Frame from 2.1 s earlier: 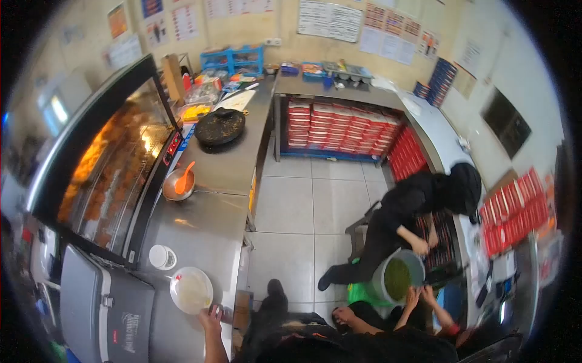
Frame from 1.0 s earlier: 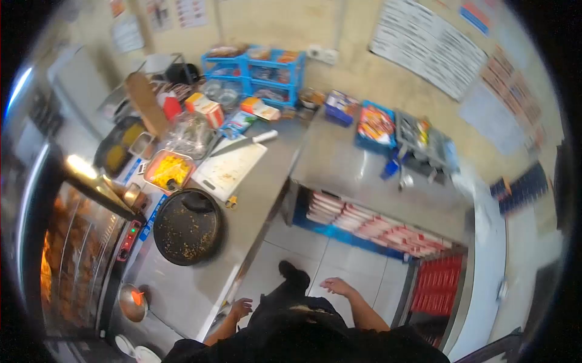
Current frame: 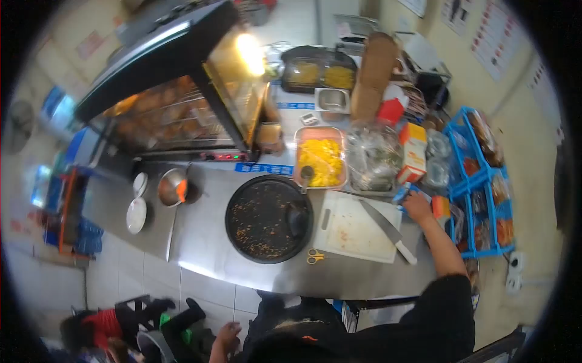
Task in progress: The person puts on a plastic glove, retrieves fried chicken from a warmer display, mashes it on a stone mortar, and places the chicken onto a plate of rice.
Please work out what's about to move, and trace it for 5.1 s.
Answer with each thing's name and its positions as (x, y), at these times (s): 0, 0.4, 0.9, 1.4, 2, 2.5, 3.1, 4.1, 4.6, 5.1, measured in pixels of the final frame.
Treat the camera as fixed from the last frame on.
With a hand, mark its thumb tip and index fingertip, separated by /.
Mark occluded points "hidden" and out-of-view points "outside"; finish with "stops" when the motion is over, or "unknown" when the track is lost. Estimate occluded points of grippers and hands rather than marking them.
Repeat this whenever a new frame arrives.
blue glove packet: (409, 195) (333, 272) (322, 287) (318, 295) (323, 291) (329, 281) (323, 283) (410, 219) (415, 221) (415, 221)
clear plastic glove: hidden hidden (334, 270) (322, 288) (341, 286) (372, 262) (372, 261) (327, 258) (307, 255) (189, 297)
left hand: (242, 331)/(240, 323) (330, 301)/(326, 263) (329, 285)/(325, 266) (321, 293)/(320, 274) (331, 296)/(332, 287) (343, 277)/(341, 270) (345, 280)/(349, 268) (400, 295)/(422, 249) (279, 246)/(279, 242) (177, 291)/(179, 291)
right hand: (408, 209)/(406, 208) (340, 285)/(347, 277) (347, 268)/(346, 253) (329, 285)/(334, 275) (347, 276)/(346, 270) (412, 234)/(409, 227) (363, 301)/(367, 281) (416, 318)/(433, 285) (316, 254)/(306, 223) (180, 294)/(179, 285)

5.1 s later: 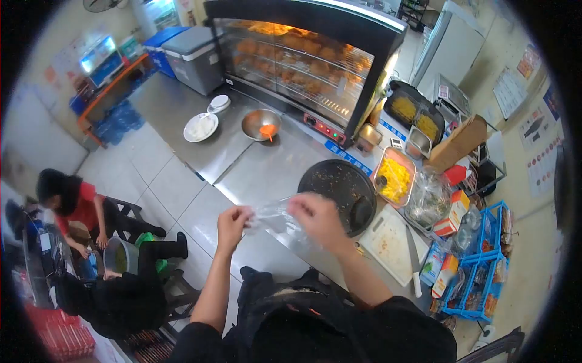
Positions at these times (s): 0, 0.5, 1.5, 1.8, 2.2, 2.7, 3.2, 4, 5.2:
clear plastic glove: (277, 221) (211, 240) (174, 153) (193, 126) (209, 112) (204, 86) (208, 55) (218, 47) (241, 70)
sliding glass warmer door: (255, 56) (255, 56) (255, 56) (255, 56) (255, 56) (255, 56) (255, 56) (244, 45) (261, 49)
left hand: (252, 211)/(252, 213) (201, 245)/(197, 246) (174, 152)/(175, 146) (193, 138)/(191, 138) (205, 128)/(205, 130) (200, 98)/(200, 100) (194, 72)/(197, 72) (177, 107)/(172, 104) (178, 108)/(174, 105)
right hand: (293, 210)/(294, 201) (197, 244)/(202, 235) (175, 162)/(175, 158) (199, 124)/(193, 127) (218, 102)/(212, 103) (212, 76)/(212, 76) (207, 48)/(214, 48) (215, 42)/(219, 45) (240, 65)/(245, 64)

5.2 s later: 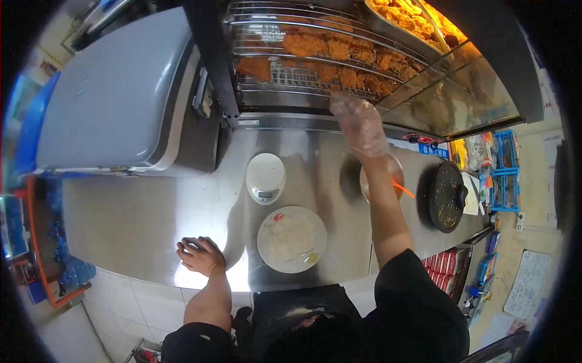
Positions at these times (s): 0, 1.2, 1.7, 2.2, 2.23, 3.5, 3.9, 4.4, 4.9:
clear plastic glove: (360, 124) (343, 106) (356, 101) (355, 97) (358, 97) (347, 89) (354, 113) (354, 128) (361, 118)
fried chicken piece: (350, 80) (350, 80) (350, 80) (350, 80) (350, 80) (338, 70) (342, 81) (345, 90) (344, 83)
right hand: (344, 106)/(345, 98) (338, 90)/(346, 76) (358, 84)/(364, 84) (348, 79)/(357, 73) (349, 78)/(358, 72) (324, 77)/(338, 78) (341, 94)/(350, 77) (360, 103)/(352, 95) (345, 97)/(349, 82)

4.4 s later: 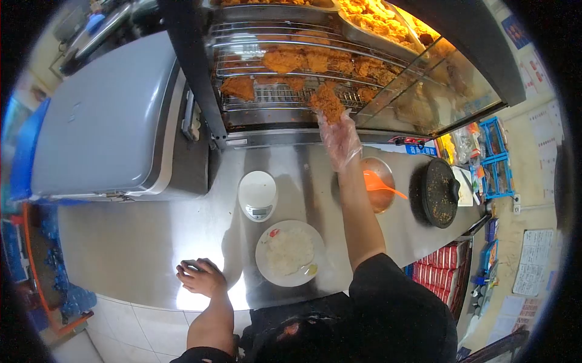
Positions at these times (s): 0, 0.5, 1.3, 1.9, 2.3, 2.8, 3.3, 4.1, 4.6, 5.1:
clear plastic glove: (339, 138) (345, 127) (344, 108) (277, 88) (270, 82) (247, 64) (300, 109) (311, 114) (315, 108) (349, 124)
fried chicken piece: (327, 102) (325, 95) (327, 89) (322, 88) (322, 88) (322, 88) (322, 88) (322, 88) (330, 88) (329, 93)
fried chicken piece: (296, 83) (296, 83) (296, 83) hidden hidden hidden (280, 86) (286, 89) (294, 83) (294, 83)
right hand: (343, 113)/(334, 106) (327, 109)/(330, 94) (329, 87)/(332, 81) (254, 76)/(259, 60) (252, 69)/(257, 57) (229, 59)/(234, 46) (275, 101)/(275, 83) (285, 101)/(293, 89) (294, 89)/(300, 83) (325, 106)/(336, 94)

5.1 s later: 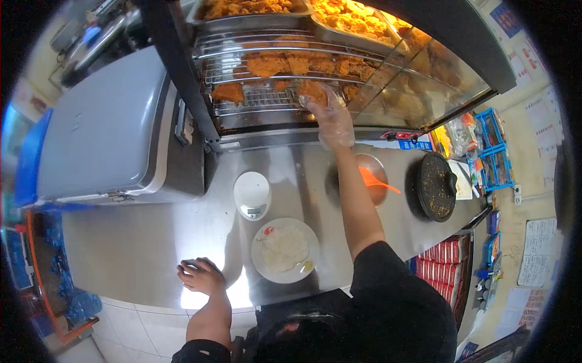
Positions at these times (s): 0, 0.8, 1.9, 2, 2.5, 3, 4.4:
clear plastic glove: (333, 122) (368, 248) (458, 202) (464, 204) (475, 212) (469, 203) (419, 127)
fried chicken piece: (313, 93) (346, 230) (436, 189) stops
sliding glass warmer door: (438, 89) (438, 89) (438, 89) (438, 89) (438, 89) (438, 89) (370, 78)
left hand: (196, 262)/(182, 263) (199, 263)/(184, 265) (364, 291)/(355, 292) (372, 292)/(364, 287) (478, 231)/(476, 226) (470, 230)/(468, 228) (281, 310)/(279, 308)
right hand: (308, 106)/(319, 94) (360, 232)/(354, 228) (452, 198)/(455, 186) (458, 199)/(460, 186) (485, 196)/(465, 188) (472, 183)/(463, 173) (411, 110)/(405, 98)

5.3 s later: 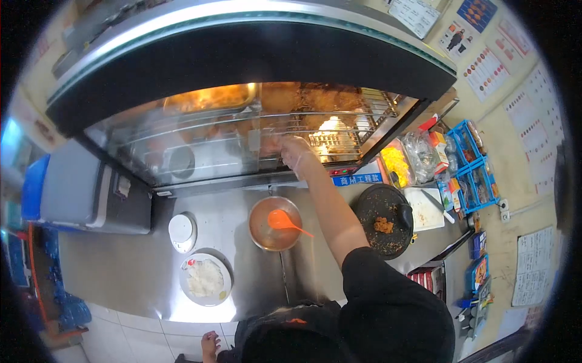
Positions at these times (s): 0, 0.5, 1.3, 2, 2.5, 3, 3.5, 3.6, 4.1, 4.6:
clear plastic glove: (296, 154) (346, 172) (374, 139) (376, 206) (344, 281) (349, 273) (355, 262) (354, 263) (345, 263) (345, 268)
fried chicken piece: (271, 145) (313, 151) (365, 121) hidden hidden hidden hidden hidden hidden hidden
left hand: (215, 333)/(214, 331) (220, 338)/(219, 336) (217, 335)/(216, 333) (296, 354)/(295, 351) (317, 362)/(312, 361) outside/(336, 362) (317, 362)/(308, 362) (318, 362)/(310, 361) outside/(327, 362) outside
right hand: (277, 139)/(276, 143) (330, 159)/(327, 159) (371, 119)/(369, 117) (363, 194)/(359, 196) (330, 295)/(333, 291) (335, 284)/(334, 284) (341, 270)/(338, 269) (340, 271)/(337, 270) (332, 269)/(329, 270) (330, 274)/(329, 272)

